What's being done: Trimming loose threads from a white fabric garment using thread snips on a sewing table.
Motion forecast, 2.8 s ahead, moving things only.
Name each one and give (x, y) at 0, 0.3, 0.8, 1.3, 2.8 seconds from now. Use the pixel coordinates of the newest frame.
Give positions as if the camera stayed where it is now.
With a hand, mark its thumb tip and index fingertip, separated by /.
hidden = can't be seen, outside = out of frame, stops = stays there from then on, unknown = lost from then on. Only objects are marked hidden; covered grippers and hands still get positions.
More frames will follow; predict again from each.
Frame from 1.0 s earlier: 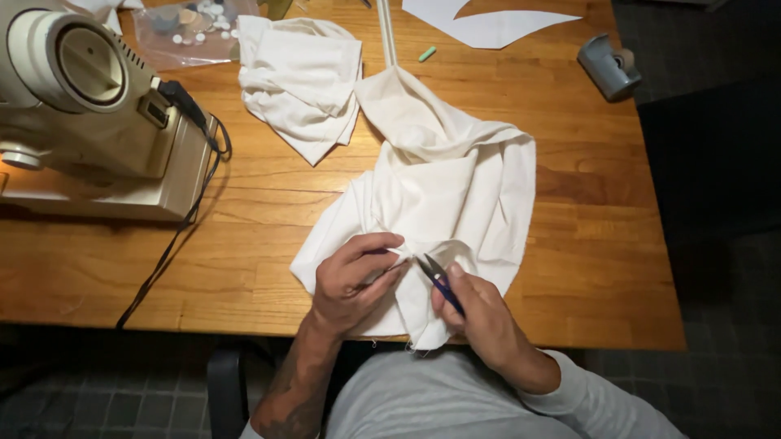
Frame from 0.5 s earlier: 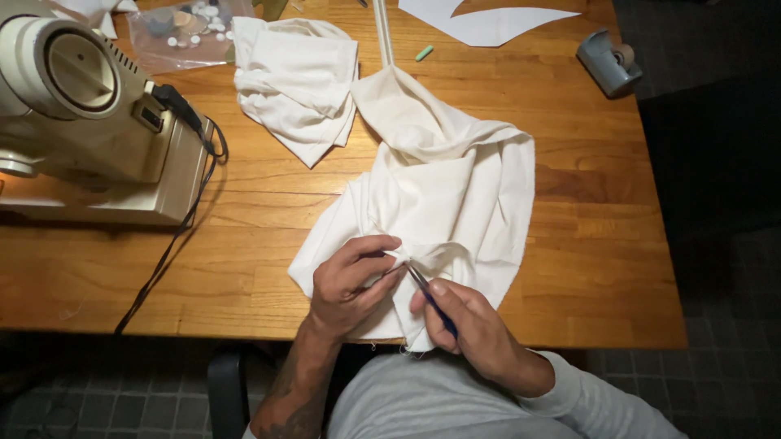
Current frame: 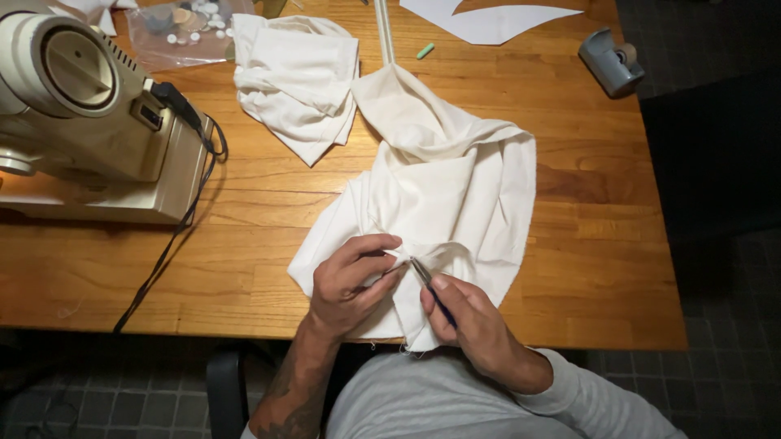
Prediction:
purple-handled thread snips: (432, 289) (429, 286) (428, 285) (458, 259) (422, 272)
right hand: (437, 275)/(429, 313) (432, 273)/(426, 312) (432, 272)/(426, 309) (424, 273)/(441, 223) (430, 275)/(431, 314)

